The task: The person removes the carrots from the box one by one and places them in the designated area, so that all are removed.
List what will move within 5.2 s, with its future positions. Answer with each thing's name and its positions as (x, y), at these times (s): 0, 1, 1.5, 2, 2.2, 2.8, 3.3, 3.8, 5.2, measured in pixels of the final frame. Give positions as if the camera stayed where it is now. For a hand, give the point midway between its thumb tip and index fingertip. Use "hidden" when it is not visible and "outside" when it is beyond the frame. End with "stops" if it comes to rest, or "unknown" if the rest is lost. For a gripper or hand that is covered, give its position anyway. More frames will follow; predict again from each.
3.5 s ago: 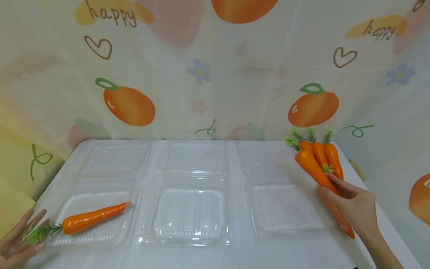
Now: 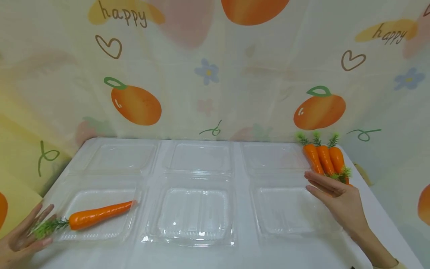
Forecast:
right hand: (303, 180) (251, 175) (232, 177) (205, 174) (197, 172) (171, 171) (144, 182) (116, 190) (105, 208)

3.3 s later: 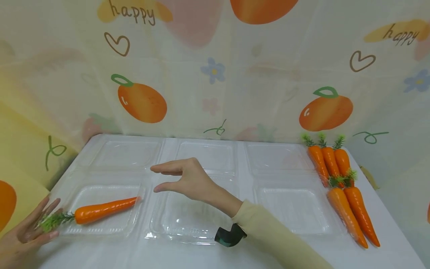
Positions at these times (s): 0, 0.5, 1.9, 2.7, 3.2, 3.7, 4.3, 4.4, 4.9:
orange carrot with green top: (103, 211) (103, 211) (102, 210) (99, 208) (96, 199) (109, 184) (144, 165) (147, 166) (163, 168)
right hand: (149, 179) (122, 186) (110, 204) (106, 202) (104, 195) (117, 182) (150, 164) (154, 164) (169, 168)

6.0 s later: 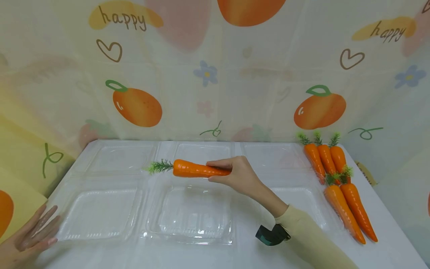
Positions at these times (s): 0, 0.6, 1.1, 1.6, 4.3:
orange carrot with green top: (200, 170) (225, 178) (242, 180) (264, 183) (377, 199)
right hand: (203, 172) (228, 180) (245, 181) (267, 184) (385, 210)

